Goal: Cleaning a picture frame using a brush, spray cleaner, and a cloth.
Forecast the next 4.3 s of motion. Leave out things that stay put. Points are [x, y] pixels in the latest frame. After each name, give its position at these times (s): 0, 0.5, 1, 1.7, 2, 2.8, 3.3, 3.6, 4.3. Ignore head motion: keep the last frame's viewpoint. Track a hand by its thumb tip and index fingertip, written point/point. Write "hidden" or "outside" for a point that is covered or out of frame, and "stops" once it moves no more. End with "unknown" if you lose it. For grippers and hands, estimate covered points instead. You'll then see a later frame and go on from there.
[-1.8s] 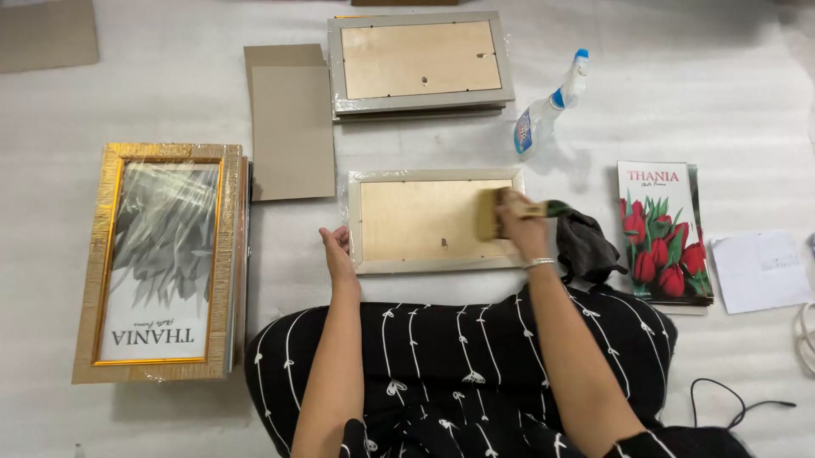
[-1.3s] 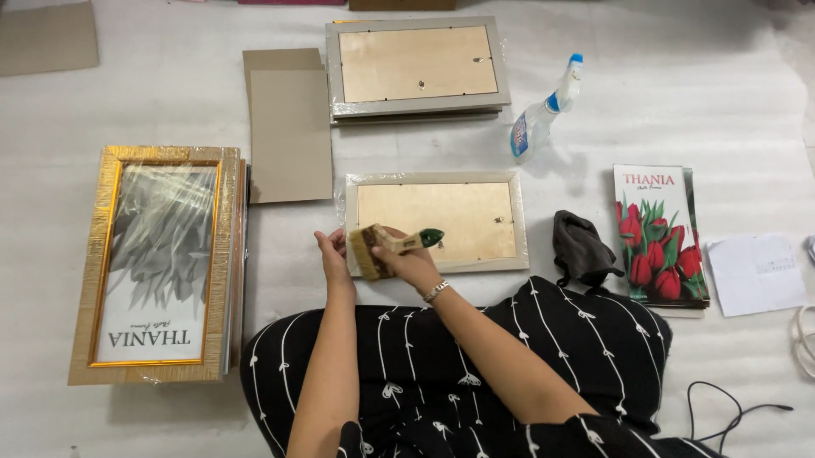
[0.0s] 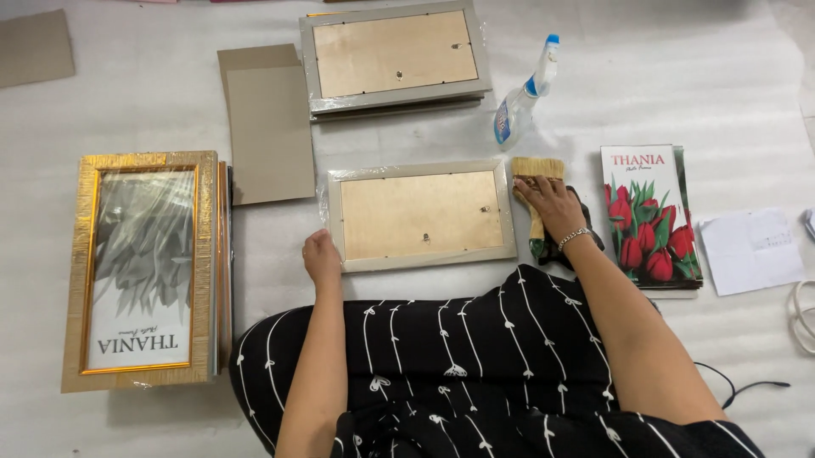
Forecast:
left hand: [325, 229]/[326, 231] [347, 250]/[330, 241] [339, 237]/[341, 241] [347, 233]/[345, 251] [342, 227]/[347, 244] [344, 234]/[358, 242] [330, 233]/[347, 240] [318, 233]/[342, 238] [354, 243]/[352, 245]
right hand: [538, 199]/[517, 178] [497, 241]/[509, 218] [498, 243]/[508, 221] [390, 252]/[386, 231] [386, 256]/[384, 230] [359, 261]/[373, 228] [351, 255]/[334, 228] [356, 248]/[342, 234] [357, 241]/[336, 229]

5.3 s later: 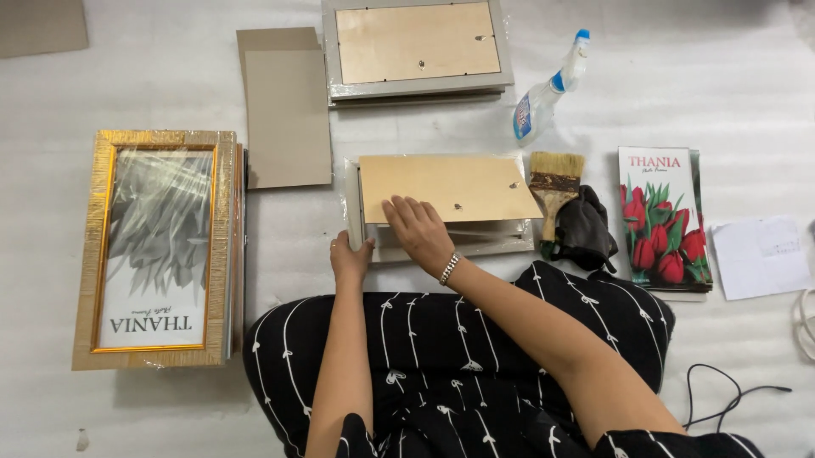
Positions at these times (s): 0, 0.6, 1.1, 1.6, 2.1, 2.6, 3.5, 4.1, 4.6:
plywood backing board: [447, 188] [440, 191] [439, 196] [436, 184] [425, 135] [420, 77] [419, 86] stops
clear plastic sheet: hidden hidden hidden hidden [435, 203] [435, 203] [436, 196] [538, 186] [593, 175]
tulip print card with grey back: hidden [427, 233] [427, 233] [427, 233] [427, 233] [427, 233] [427, 233] [444, 203] [430, 198]
left hand: [374, 243]/[354, 236] [365, 243]/[345, 230] [368, 220]/[355, 215] [351, 216]/[353, 215] [325, 199]/[342, 197] [364, 218]/[357, 209] [387, 232]/[364, 208] [413, 238]/[409, 216] [413, 242]/[410, 216]
right hand: [398, 214]/[383, 199] [429, 222]/[421, 215] [431, 247]/[420, 226] [516, 191]/[521, 191] [508, 137]/[518, 134] [520, 37]/[503, 65] [402, 246]/[394, 224] [535, 188]/[540, 169] [579, 198]/[615, 180]

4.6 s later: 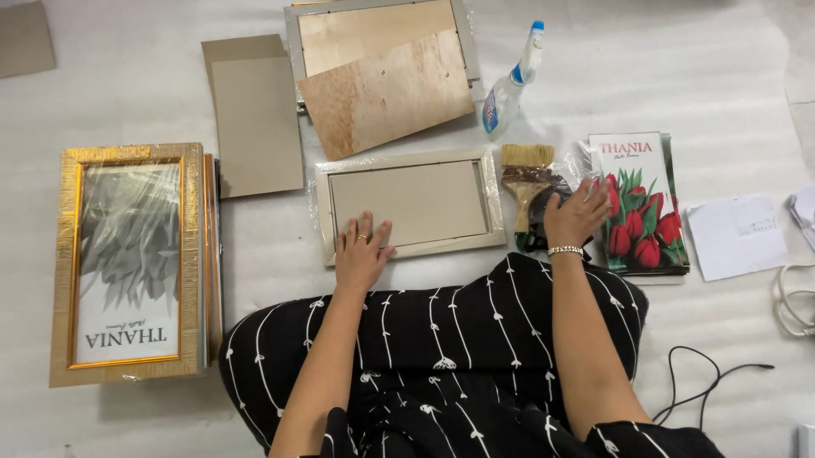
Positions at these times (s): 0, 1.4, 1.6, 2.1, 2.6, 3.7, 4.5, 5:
tulip print card with grey back: [407, 205] [424, 198] [454, 184] [446, 205] [510, 169] [634, 195] stops
left hand: [392, 249]/[388, 224] [357, 238]/[340, 220] [355, 235]/[342, 220] [357, 226]/[358, 228] [357, 230]/[357, 227] [334, 237]/[321, 225] [334, 246]/[318, 220] [332, 248]/[317, 222]
right hand: [555, 197]/[589, 178] [497, 206]/[498, 202] [533, 194]/[537, 188] [507, 224]/[515, 202] [589, 199]/[599, 189] [520, 197]/[519, 185] [487, 222]/[497, 204] [496, 216]/[506, 200]

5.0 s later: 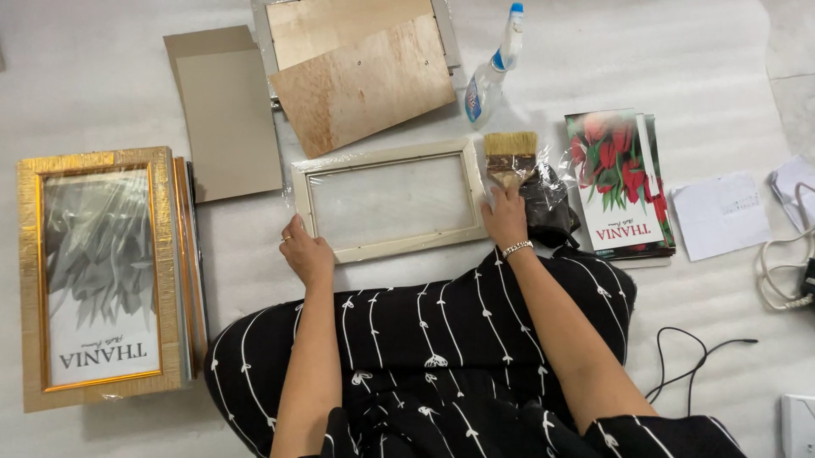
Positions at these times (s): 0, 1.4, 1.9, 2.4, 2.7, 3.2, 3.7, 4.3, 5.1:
clear plastic sheet: [542, 176] [542, 176] [542, 176] [542, 176] [542, 176] [550, 191] [512, 215] [488, 201] [567, 194]
spray cleaner bottle: [490, 71] [499, 145] [491, 213] [510, 79] [517, 78] stops
left hand: [316, 244]/[299, 218] [317, 236]/[293, 223] [319, 236]/[295, 222] [318, 238]/[291, 225] [319, 234]/[292, 222] [441, 244]/[434, 217] [524, 252]/[488, 197] [492, 230]/[473, 202] [562, 231]/[557, 203]
right hand: [482, 205]/[492, 188] [526, 99]/[535, 88] [488, 161]/[497, 150] [505, 72]/[524, 58] [539, 147]/[567, 141] [507, 182]/[512, 179] [495, 202]/[491, 186] [525, 200]/[541, 200] [518, 204]/[526, 180]

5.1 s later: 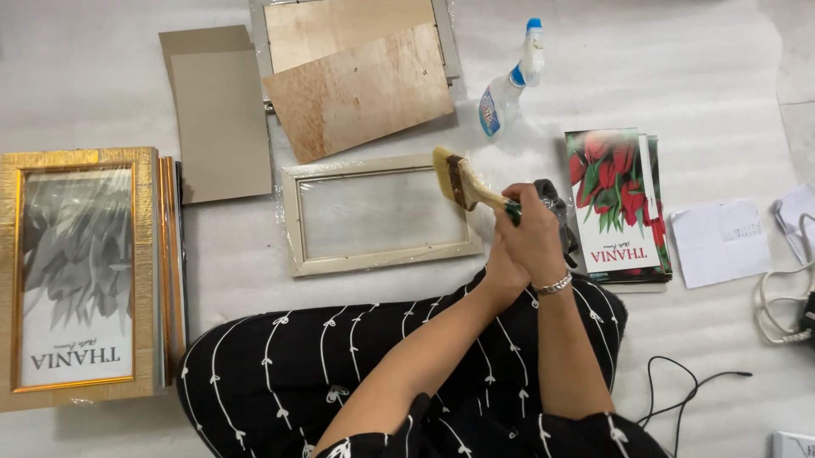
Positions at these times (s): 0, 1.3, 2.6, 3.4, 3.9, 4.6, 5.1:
wide wooden paintbrush: [469, 184] [419, 188] [345, 160] [336, 239] [329, 207] [332, 194] [440, 177]
clear plastic sheet: [545, 210] [471, 235] stops
left hand: [541, 246]/[538, 218] [289, 219]/[243, 225] [289, 218]/[252, 225] [284, 215]/[252, 224] stops
right hand: [497, 218]/[506, 194] [410, 190]/[422, 187] [338, 168]/[356, 166] [331, 232]/[343, 223] [323, 194]/[339, 189] [351, 201]/[336, 192] [435, 186]/[450, 184]

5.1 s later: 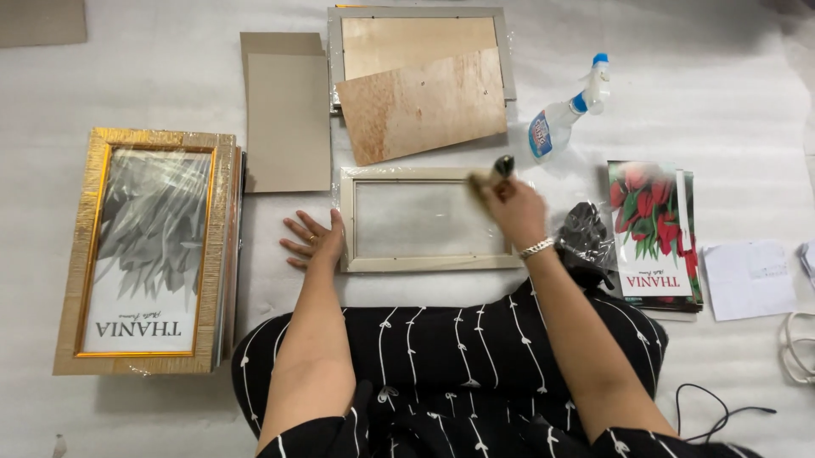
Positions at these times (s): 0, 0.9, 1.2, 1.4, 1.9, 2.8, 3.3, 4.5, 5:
wide wooden paintbrush: [490, 186] [517, 235] [516, 180] [525, 237] [441, 235] [383, 153] [441, 156] [496, 203] [499, 187]
right hand: [485, 194]/[498, 194] [505, 223]/[528, 222] [511, 182]/[524, 185] [523, 230]/[538, 227] [439, 240]/[446, 230] [380, 163]/[385, 145] [431, 160]/[444, 149] [499, 208]/[493, 192] [498, 193]/[495, 176]

